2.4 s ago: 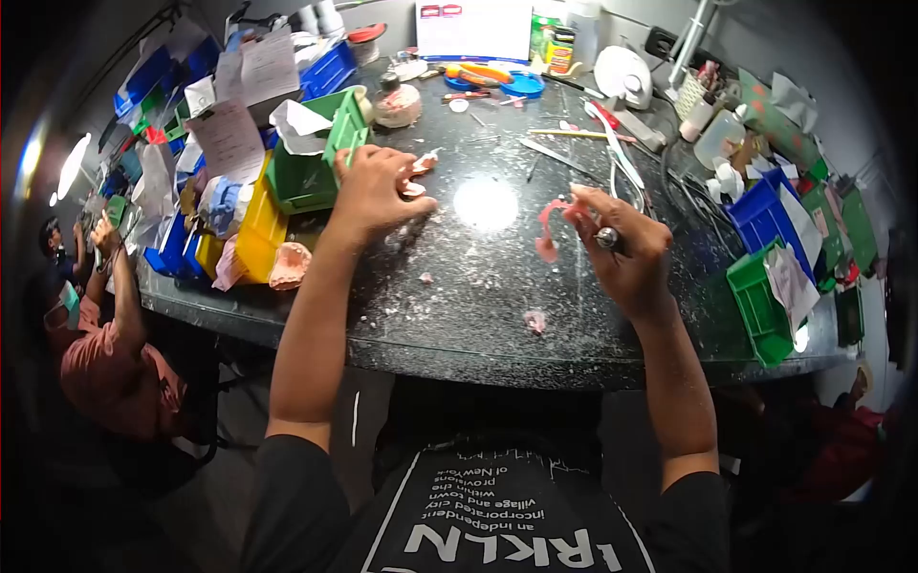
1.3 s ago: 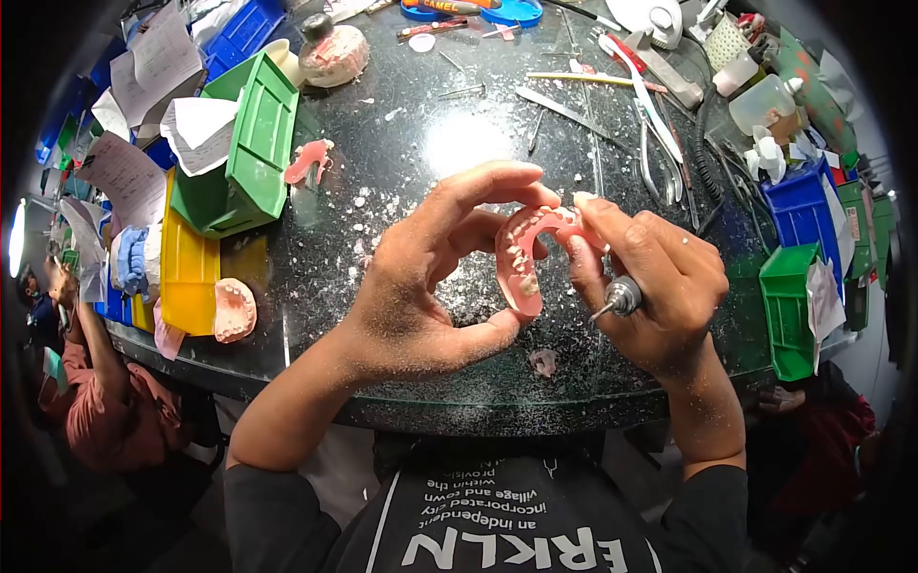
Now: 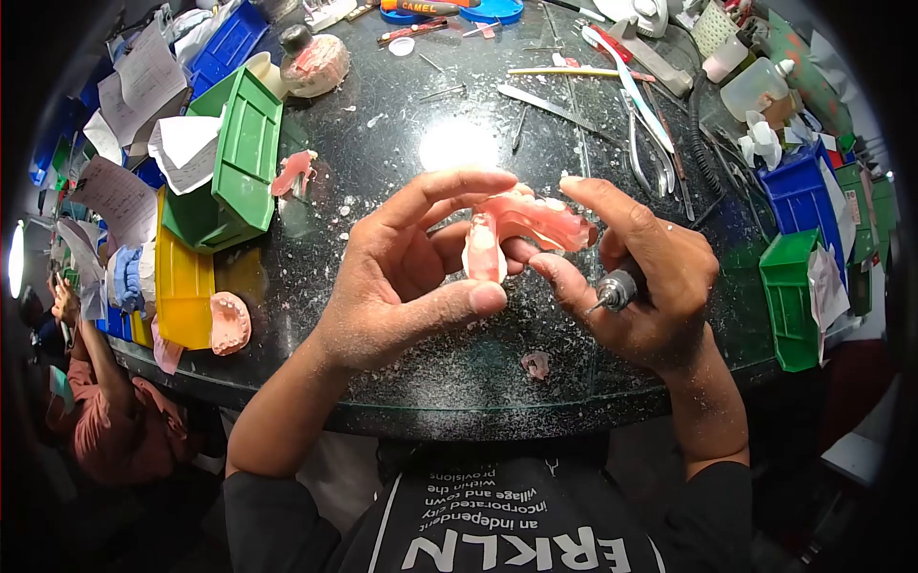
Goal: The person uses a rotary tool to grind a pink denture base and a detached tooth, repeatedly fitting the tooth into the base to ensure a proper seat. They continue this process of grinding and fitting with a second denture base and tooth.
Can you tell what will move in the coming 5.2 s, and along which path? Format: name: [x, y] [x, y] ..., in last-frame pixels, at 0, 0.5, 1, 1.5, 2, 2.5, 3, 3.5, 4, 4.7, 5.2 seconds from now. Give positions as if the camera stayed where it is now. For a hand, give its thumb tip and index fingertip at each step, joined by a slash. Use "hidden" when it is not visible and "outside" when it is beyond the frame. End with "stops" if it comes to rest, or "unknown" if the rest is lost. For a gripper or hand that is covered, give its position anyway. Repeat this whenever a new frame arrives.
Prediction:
black rotary handpiece: [620, 286] [610, 302] [633, 319] [629, 346] [613, 311] [613, 312] [662, 165] [796, 173] [774, 154] [747, 147] [704, 159]
pink U-shaped partial denture: [519, 222] [523, 231] [517, 233] [502, 240] [526, 236] [507, 247] [421, 201] [410, 199] stops
pale pink U-shaped dental cast: [505, 229] [522, 252] [519, 255] [506, 224] [498, 221] [508, 230] [466, 212] [427, 197] stops
thin metal bur: [594, 308] [587, 330] [619, 356] [612, 383] [593, 341] [589, 343] [555, 205] [514, 98] [481, 32] hidden hidden
dark flame-shaped grinding bur: [518, 132] [518, 132] [518, 132] [518, 132] [518, 132] [518, 132] [518, 132] [518, 132] [518, 132] [518, 132] [541, 123]
left hand: [502, 301]/[507, 172] [461, 220]/[509, 197] [447, 232]/[515, 193] [432, 217]/[503, 192] [480, 244]/[488, 194] [489, 253]/[510, 206] [469, 190]/[460, 130] unknown
right hand: [553, 254]/[569, 194] [535, 276]/[561, 220] [554, 277]/[574, 225] [558, 286]/[566, 244] [541, 288]/[558, 220] [544, 268]/[562, 218] [631, 158]/[637, 131] [686, 202]/[689, 154] [714, 156]/[728, 160] [697, 145]/[716, 180] [650, 175]/[655, 154]

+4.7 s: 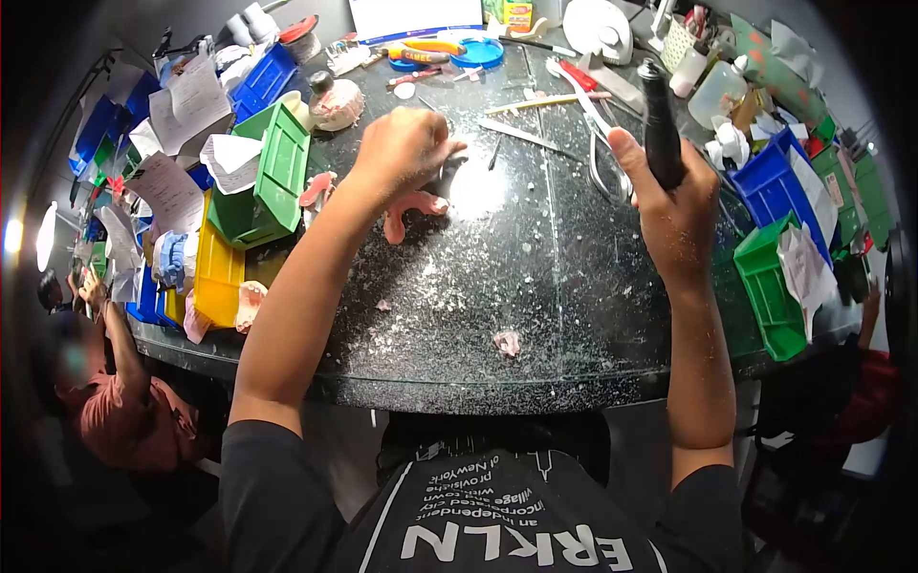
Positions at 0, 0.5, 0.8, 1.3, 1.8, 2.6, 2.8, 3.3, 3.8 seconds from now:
black rotary handpiece: [660, 129] [622, 147] [656, 159] [576, 175] [570, 179] [610, 154] [614, 159] [507, 190] [489, 200]
pink U-shaped partial denture: [403, 206] [403, 206] [403, 206] [403, 206] [403, 214] [402, 226] [403, 243] [425, 245] [403, 212]
pale pink U-shaped dental cast: [417, 199] [417, 199] [417, 199] [417, 199] [419, 208] [423, 220] [422, 224] [444, 229] [415, 236]
dark flame-shaped grinding bur: [495, 153] [498, 140] [502, 128] [511, 94] [523, 114] [617, 86] [621, 99] [458, 137] [447, 151]
left hand: [464, 145]/[436, 140] [526, 164]/[526, 157] [579, 168]/[578, 164] [464, 60]/[478, 51] [497, 88]/[502, 81] [410, 224]/[412, 207] [404, 233]/[403, 216] [423, 234]/[427, 218] [398, 214]/[396, 197]
right hand: [612, 136]/[641, 164] [574, 166]/[584, 152] [576, 187]/[574, 184] [534, 209]/[558, 207] [532, 209]/[553, 201] [565, 176]/[587, 181] [568, 182]/[591, 185] [484, 223]/[494, 206] [463, 239]/[471, 232]

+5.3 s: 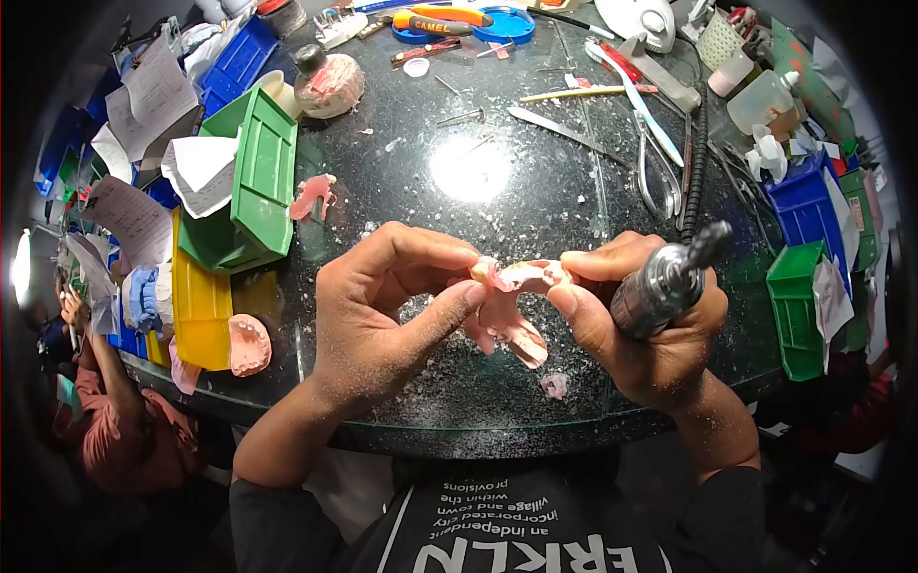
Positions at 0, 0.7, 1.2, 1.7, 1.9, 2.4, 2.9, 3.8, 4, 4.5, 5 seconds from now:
black rotary handpiece: [657, 289] [656, 271] [644, 260] [634, 272] [627, 270] [617, 315] [603, 320] [671, 256] [679, 228] [656, 210] [571, 209]
pink U-shaped partial denture: [485, 291] [481, 300] [469, 302] [481, 298] [484, 293] [478, 298] [476, 301] [439, 279] [435, 283] [428, 248] [408, 252]
pale pink U-shaped dental cast: [511, 298] [506, 291] [501, 264] [509, 275] [508, 273] [505, 287] [506, 284] [498, 289] [520, 283] [509, 262] [501, 248]
dark flame-shaped grinding bur: [709, 242] [708, 212] [697, 177] [685, 189] [671, 183] [632, 312] [607, 324] [753, 182] [749, 135] [679, 137] [517, 144]
left hand: [479, 293]/[472, 258] [481, 299]/[481, 253] [469, 318]/[457, 270] [478, 307]/[476, 268] [472, 308]/[466, 264] [480, 315]/[474, 262] [476, 318]/[475, 267] [428, 277]/[425, 232] [418, 282]/[417, 234] [421, 254]/[415, 218] [416, 251]/[400, 220]
right hand: [564, 303]/[572, 274] [556, 283]/[577, 262] [537, 300]/[540, 258] [528, 310]/[534, 274] [528, 313]/[536, 275] [528, 315]/[525, 268] [527, 310]/[525, 264] [563, 272]/[564, 226] [577, 254]/[571, 218] [573, 235]/[570, 210] [549, 235]/[562, 234]

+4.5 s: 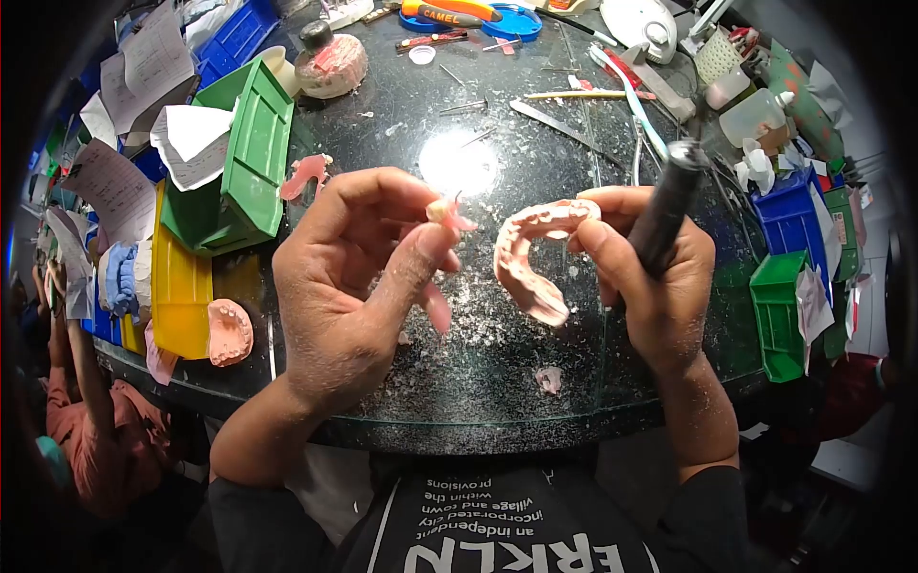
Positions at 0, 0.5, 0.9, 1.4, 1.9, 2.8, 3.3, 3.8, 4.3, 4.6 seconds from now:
black rotary handpiece: [666, 208] [574, 204] [595, 195] [649, 211] [610, 255] [580, 321] [584, 318] [594, 316] [598, 319] [603, 319]
pink U-shaped partial denture: [443, 229] [419, 234] [427, 243] [446, 250] [475, 274] [508, 292] [514, 288] [517, 279] stops
pale pink U-shaped dental cast: [519, 251] [500, 240] [515, 225] stops
dark flame-shaped grinding bur: [691, 142] [525, 137] [566, 112] [645, 149] [601, 228] [556, 335] [556, 333] [569, 330] [572, 335] [575, 339]
left hand: [440, 234]/[434, 196] [429, 232]/[418, 198] [446, 242]/[411, 180] [447, 257]/[439, 228] [466, 287]/[459, 268] [506, 307]/[513, 271] [508, 309]/[513, 271] [503, 305]/[507, 259] [499, 299]/[502, 262] [496, 299]/[500, 265]
right hand: [586, 226]/[581, 202] [552, 229]/[563, 229] [552, 222]/[574, 205] [604, 213]/[612, 181] [557, 250]/[561, 210] [539, 308]/[536, 256] [545, 304]/[545, 254] [566, 290]/[553, 250] [549, 287]/[555, 255] [546, 291]/[558, 256]

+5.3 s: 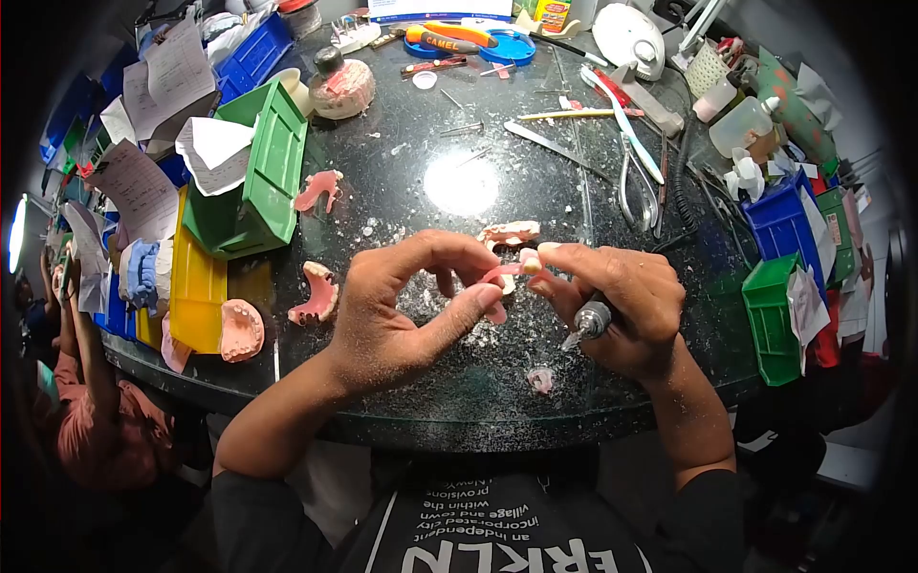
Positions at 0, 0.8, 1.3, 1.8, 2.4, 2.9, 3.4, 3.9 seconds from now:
black rotary handpiece: [592, 318] [573, 341] [578, 336] [574, 311] [578, 292] [572, 300] [570, 305] [578, 294]
pink U-shaped partial denture: [508, 271] [511, 289] [523, 274] [521, 261] [524, 266] [526, 299] [525, 300] [513, 283]
dark flame-shaped grinding bur: [571, 341] [546, 368] [556, 361] [541, 324] [537, 295] [534, 308] [531, 312] [539, 298]
left hand: [483, 297]/[490, 268] [492, 307]/[496, 257] [508, 319]/[505, 275] [503, 308]/[503, 260] [502, 311]/[505, 269] [511, 318]/[519, 262] [511, 321]/[518, 265] [503, 314]/[512, 268]
right hand: [536, 287]/[545, 251] [528, 322]/[520, 269] [543, 315]/[530, 269] [528, 293]/[538, 266] [510, 334]/[597, 301] [505, 339]/[595, 309] [503, 341]/[590, 313] [510, 334]/[601, 305]

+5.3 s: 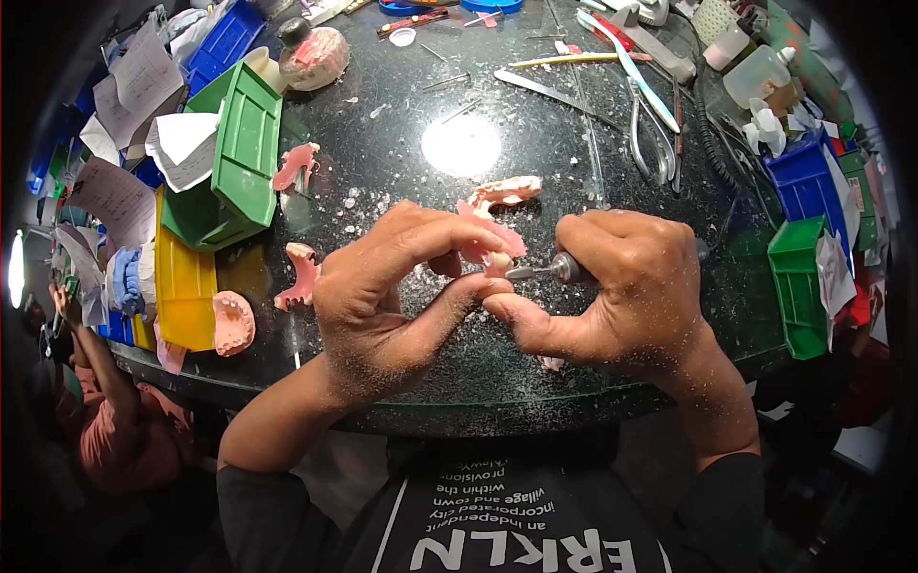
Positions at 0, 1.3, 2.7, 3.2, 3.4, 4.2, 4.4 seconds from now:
black rotary handpiece: [568, 266] [569, 264] [631, 333] [568, 249] [562, 246] [557, 257] [560, 259]
pink U-shaped partial denture: [496, 241] [495, 244] [514, 310] [479, 235] [480, 236] [484, 241] [487, 241]
dark flame-shaped grinding bur: [522, 274] [521, 271] [630, 379] [528, 243] [523, 239] [514, 252] [516, 256]
left hand: [493, 278]/[499, 241] [489, 279]/[497, 240] [472, 303]/[525, 238] [480, 268]/[475, 197] [477, 268]/[472, 200] [486, 269]/[481, 203] [482, 269]/[480, 203]
right hand: [505, 304]/[593, 275] [507, 299]/[586, 268] [542, 305]/[524, 244] [490, 302]/[569, 251] [495, 294]/[570, 257] [494, 301]/[568, 264] [497, 305]/[571, 268]

